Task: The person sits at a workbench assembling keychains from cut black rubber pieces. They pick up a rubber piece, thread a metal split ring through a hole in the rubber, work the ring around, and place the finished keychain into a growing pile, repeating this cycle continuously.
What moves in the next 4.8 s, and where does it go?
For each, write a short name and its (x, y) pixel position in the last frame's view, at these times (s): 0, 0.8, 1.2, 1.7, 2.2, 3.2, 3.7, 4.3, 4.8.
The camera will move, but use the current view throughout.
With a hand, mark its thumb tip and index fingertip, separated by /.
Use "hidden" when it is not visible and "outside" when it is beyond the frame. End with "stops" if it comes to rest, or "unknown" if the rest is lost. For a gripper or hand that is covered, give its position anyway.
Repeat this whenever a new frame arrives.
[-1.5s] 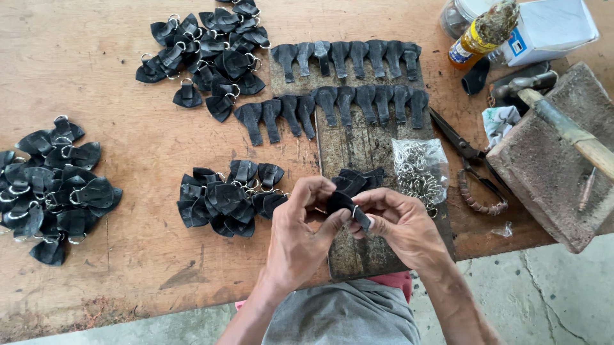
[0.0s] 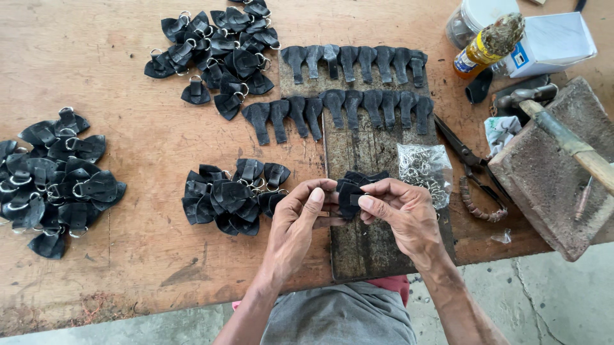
black rubber piece: (350, 201) (352, 201) (351, 204) (344, 201) (346, 206) (298, 208) (275, 209) stops
silver metal ring: (367, 197) (369, 197) (369, 200) (359, 199) (360, 203) (311, 204) (285, 204) stops
black rubber piece: (355, 188) (355, 188) (355, 188) (355, 188) (355, 188) (355, 188) (355, 188) (352, 194) (362, 206)
silver metal ring: hidden hidden hidden hidden hidden hidden (424, 232) (397, 236) (382, 228)
left hand: (318, 190)/(335, 185) (313, 188)/(335, 188) (336, 198)/(348, 195) (343, 207)/(338, 194) (343, 216)/(338, 202) (331, 263)/(337, 237) (259, 216)/(258, 197) (344, 220)/(335, 192) (343, 223)/(352, 208)
right hand: (366, 202)/(363, 191) (367, 201)/(366, 191) (366, 203)/(365, 196) (359, 211)/(361, 200) (368, 229)/(359, 203) (340, 250)/(340, 238) (425, 238)/(429, 222) (396, 239)/(397, 223) (392, 231)/(396, 231)

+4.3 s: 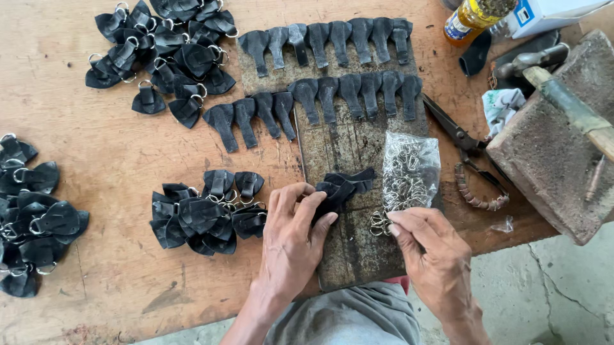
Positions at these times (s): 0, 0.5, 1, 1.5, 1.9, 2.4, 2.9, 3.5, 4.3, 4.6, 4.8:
black rubber piece: (331, 200) (342, 215) (345, 223) (341, 226) (340, 226) (337, 225) (327, 227) (330, 230) (335, 224) stops
silver metal ring: (391, 227) (375, 220) (364, 209) (365, 203) (360, 212) (363, 210) (357, 211) (361, 215) (351, 213) stops
left hand: (333, 217)/(321, 189) (331, 221)/(339, 206) (325, 235)/(345, 213) (327, 227)/(338, 211) (324, 230)/(340, 210) (337, 227)/(341, 210) (339, 222)/(335, 212) (348, 228)/(350, 215) (334, 223)/(334, 204) (336, 223)/(332, 209) (331, 219)/(326, 206)
right hand: (391, 230)/(390, 213) (386, 222)/(390, 222) (370, 214)/(373, 206) (371, 209)/(371, 200) (361, 222)/(369, 202) (362, 222)/(360, 201) (358, 225)/(359, 200) (363, 229)/(366, 206) (355, 226)/(353, 203) (350, 228)/(348, 205) (364, 235)/(358, 198)

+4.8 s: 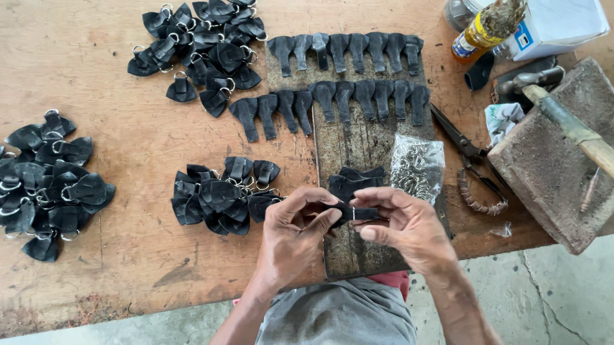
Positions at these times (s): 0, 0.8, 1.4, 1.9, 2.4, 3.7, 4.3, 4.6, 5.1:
black rubber piece: (346, 213) (346, 209) (346, 210) (345, 213) (344, 219) (346, 205) (350, 200) stops
silver metal ring: (354, 214) (355, 213) (357, 214) (360, 212) (359, 215) (363, 201) (366, 196) stops
left hand: (338, 216)/(334, 203) (351, 223)/(341, 214) (349, 223)/(343, 216) (335, 207)/(339, 189) (335, 212)/(340, 207) (324, 195)/(342, 198) (309, 188)/(337, 193) (304, 186)/(335, 193) (289, 183)/(318, 183)
right hand: (368, 234)/(364, 200) (365, 219)/(364, 201) (359, 222)/(354, 204) (363, 222)/(357, 208) (362, 224)/(357, 208) (366, 210)/(360, 195) (365, 202)/(363, 189) stops

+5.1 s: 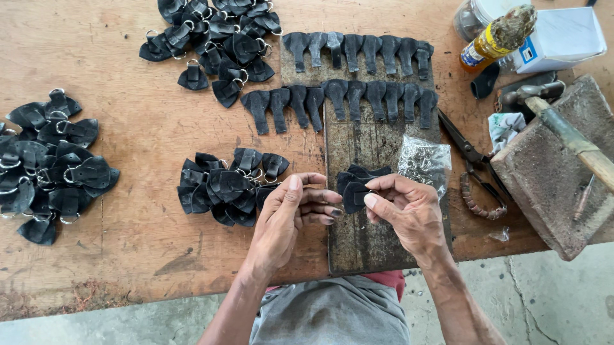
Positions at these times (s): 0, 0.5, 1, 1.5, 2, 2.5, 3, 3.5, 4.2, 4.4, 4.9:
black rubber piece: (355, 197) (355, 198) (353, 201) (350, 192) (348, 199) (339, 217) (342, 208) (331, 235) (274, 197) (271, 197) (264, 199)
silver metal ring: (371, 195) (371, 195) (369, 197) (365, 191) (362, 198) (358, 203) (354, 208) (330, 205) (289, 200) (286, 202) (278, 206)
silver metal ring: hidden hidden hidden hidden hidden hidden hidden hidden hidden (399, 227) (382, 218)
left hand: (293, 179)/(321, 181) (294, 180)/(323, 181) (345, 200)/(348, 194) (349, 199)/(345, 187) (341, 205)/(339, 195) (341, 220)/(343, 215) (338, 216)/(338, 207) (328, 242)/(326, 236) (273, 202)/(268, 188) (299, 202)/(295, 189) (347, 213)/(352, 191)
right hand: (370, 201)/(368, 188) (368, 201)/(368, 189) (366, 202)/(365, 191) (363, 200)/(360, 190) (371, 207)/(363, 193) (354, 213)/(350, 215) (350, 219)/(346, 205) (343, 243)/(341, 233) (358, 233)/(347, 216) (407, 234)/(396, 218) (390, 218)/(389, 208)

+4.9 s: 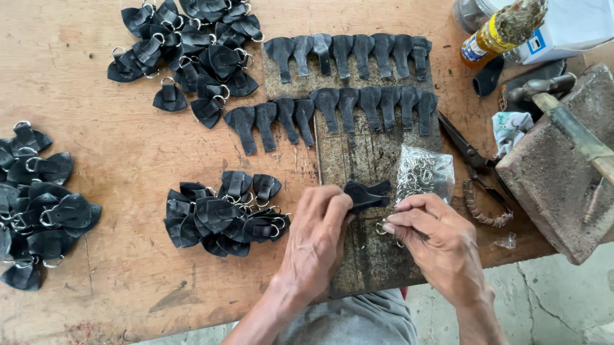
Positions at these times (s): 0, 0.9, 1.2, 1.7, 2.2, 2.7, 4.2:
black rubber piece: (359, 198) (340, 235) (325, 248) (334, 225) (340, 220) (341, 215) (336, 230)
silver metal ring: (383, 227) (371, 207) (366, 206) (364, 212) (363, 212) (364, 207) (354, 215)
left hand: (346, 224)/(349, 203) (330, 241)/(343, 198) (321, 253)/(332, 221) (331, 231)/(338, 208) (336, 224)/(344, 204) (332, 218)/(335, 203) (358, 233)/(361, 206)
right hand: (390, 226)/(389, 217) (370, 219)/(369, 192) (365, 219)/(364, 199) (363, 228)/(365, 203) (362, 227)/(365, 203) (362, 222)/(366, 197) (363, 216)/(362, 206)

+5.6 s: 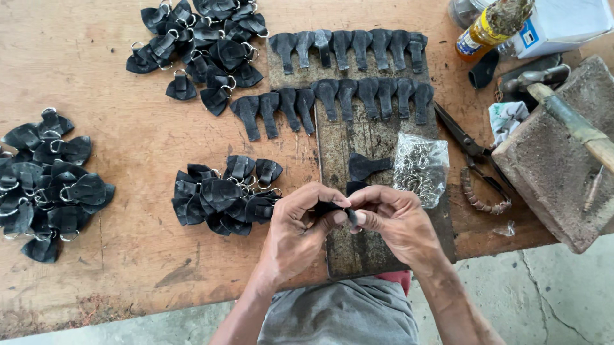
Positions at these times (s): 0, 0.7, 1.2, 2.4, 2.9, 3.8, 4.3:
black rubber piece: (334, 209) (339, 190) (334, 192) (343, 199) (343, 204) (346, 199) (346, 198)
silver metal ring: (351, 210) (351, 195) (346, 198) (360, 195) (361, 201) (363, 194) (364, 194)
left hand: (345, 215)/(347, 204) (346, 201)/(340, 199) (338, 199)/(332, 200) (312, 186)/(323, 169) (312, 191)/(326, 175) (305, 187)/(323, 174) (306, 186)/(326, 176)
right hand: (359, 216)/(350, 201) (360, 204)/(357, 193) (354, 201)/(352, 188) (362, 201)/(357, 189) (363, 207)/(358, 195) (362, 198)/(360, 189) (360, 200)/(360, 188)

